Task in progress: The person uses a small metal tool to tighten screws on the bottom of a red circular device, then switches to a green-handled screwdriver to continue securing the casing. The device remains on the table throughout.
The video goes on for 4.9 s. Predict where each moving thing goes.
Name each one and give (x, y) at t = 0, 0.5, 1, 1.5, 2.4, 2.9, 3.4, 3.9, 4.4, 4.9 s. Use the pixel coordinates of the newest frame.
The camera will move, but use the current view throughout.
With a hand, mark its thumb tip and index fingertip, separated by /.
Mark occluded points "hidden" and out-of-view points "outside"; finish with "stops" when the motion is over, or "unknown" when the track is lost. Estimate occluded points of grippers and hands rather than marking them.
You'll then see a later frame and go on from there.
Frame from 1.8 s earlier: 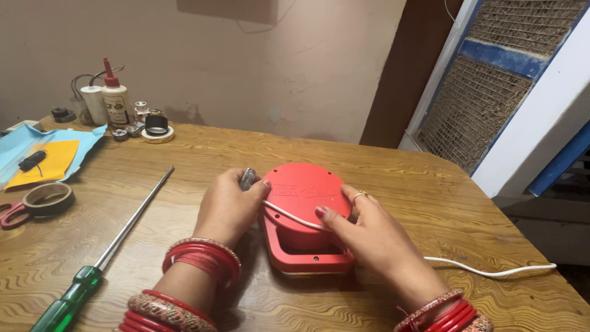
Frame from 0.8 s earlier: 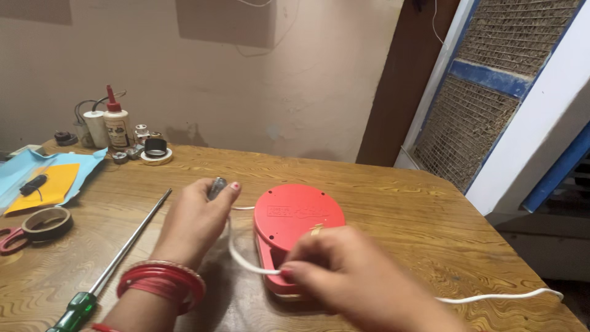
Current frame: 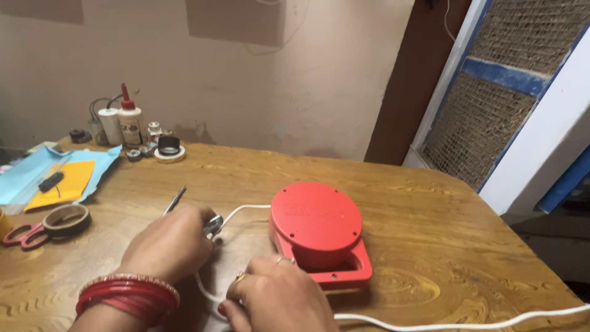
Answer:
red circular extension reel: (318, 229) (314, 232) (314, 231) (312, 232) (312, 258) (306, 259) (302, 262) stops
small metal tester screwdriver: (213, 225) (208, 223) (233, 225) (236, 211) (251, 221) (250, 217) (201, 196) (248, 190) (253, 195) (254, 198)
white power cord: (218, 301) (277, 303) stops
left hand: (206, 243)/(212, 224) (200, 239)/(200, 228) (228, 242)/(225, 229) (234, 217)/(229, 217) (275, 229)/(266, 235) (271, 216)/(256, 231) (200, 149)/(203, 162) (252, 160)/(237, 146) (254, 162)/(242, 151) (258, 166)/(244, 153)
right hand: (226, 310)/(235, 300) (326, 215)/(338, 191) (332, 223)/(344, 203) (335, 213)/(352, 192) (355, 210)/(368, 230) (296, 250)/(309, 204) (291, 257)/(309, 208) (289, 259)/(312, 208) (287, 259)/(311, 209) (289, 259)/(307, 208)

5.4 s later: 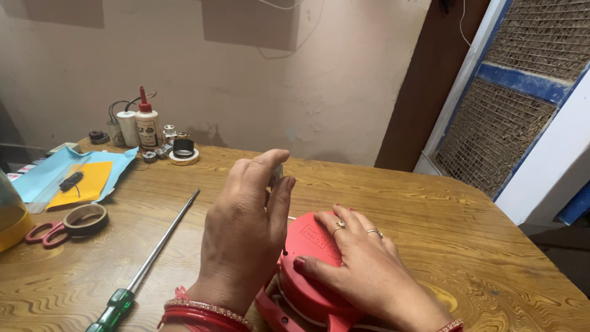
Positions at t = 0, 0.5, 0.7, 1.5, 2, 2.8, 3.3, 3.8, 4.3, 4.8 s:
small metal tester screwdriver: (278, 205) (282, 204) (280, 206) (290, 198) (296, 193) (289, 194) (283, 206) (282, 202) (295, 198) (289, 194)
left hand: (291, 180)/(281, 152) (293, 183)/(289, 158) (287, 180)/(283, 157) (303, 183)/(308, 156) (303, 188)/(301, 154) (300, 178)/(290, 152) (283, 172)/(281, 155) (299, 180)/(283, 169) (318, 185)/(290, 178) (306, 182)/(293, 163)

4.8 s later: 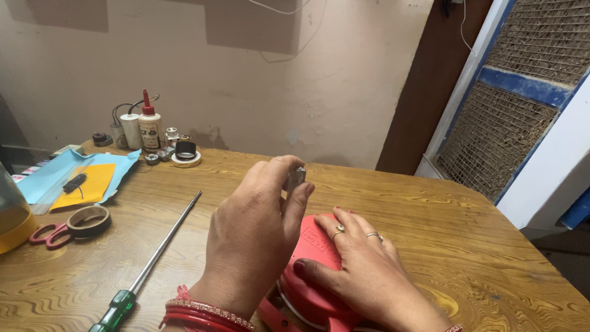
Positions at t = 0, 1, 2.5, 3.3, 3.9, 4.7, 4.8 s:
left hand: (309, 184)/(296, 164) (295, 180)/(293, 158) (314, 179)/(300, 172) (318, 181)/(311, 170) (321, 183)/(296, 176) (287, 184)/(286, 152) (285, 180)/(288, 149)

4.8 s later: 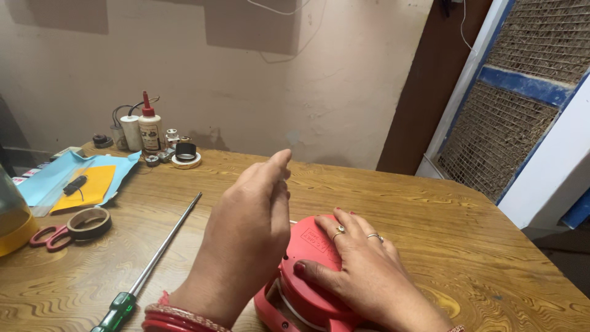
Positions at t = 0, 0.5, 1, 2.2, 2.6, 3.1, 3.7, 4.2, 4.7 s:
left hand: (284, 181)/(286, 151) (305, 188)/(290, 176) (302, 187)/(298, 164) (324, 188)/(305, 161) (300, 183)/(300, 159) (303, 184)/(306, 165) (312, 186)/(299, 171) (305, 183)/(289, 166) (298, 180)/(301, 152)

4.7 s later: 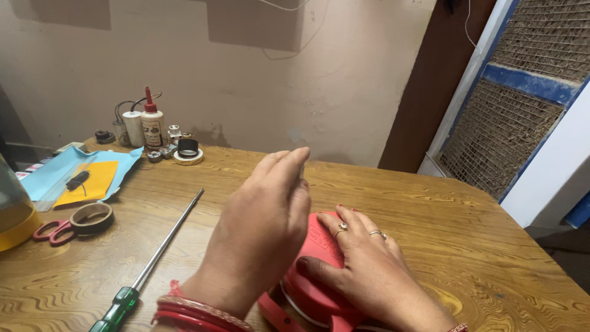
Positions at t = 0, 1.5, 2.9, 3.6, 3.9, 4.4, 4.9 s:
small metal tester screwdriver: (300, 180) (294, 188) (286, 188) (293, 188) (286, 187) (302, 188) (293, 189)
left hand: (302, 177)/(304, 149) (314, 187)/(300, 158) (298, 176)/(286, 156) (305, 180)/(293, 161) (300, 180)/(287, 163) (317, 184)/(299, 176) (306, 185)/(294, 171)

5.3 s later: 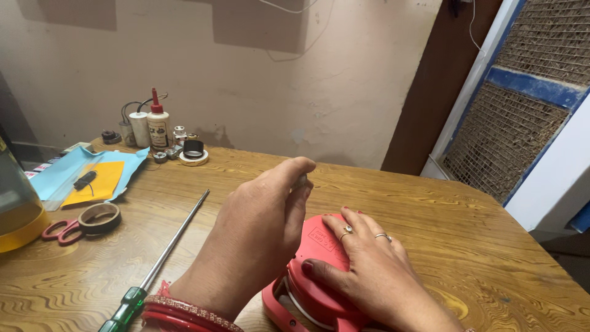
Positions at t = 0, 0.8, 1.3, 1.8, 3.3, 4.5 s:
red circular extension reel: (326, 272) (324, 271) (326, 269) (325, 270) (323, 271) (335, 280)
small metal tester screwdriver: (299, 189) (297, 208) (302, 204) (311, 186) (314, 183) hidden
left hand: (307, 185)/(308, 166) (301, 184)/(303, 160) (309, 186)/(315, 165) (324, 190)/(311, 177) (323, 182)/(314, 174) (332, 193)/(318, 189)
right hand: (307, 264)/(329, 214) (307, 263)/(327, 213) (309, 262)/(330, 213) (309, 263)/(329, 214) (301, 266)/(321, 216) (308, 285)/(336, 247)

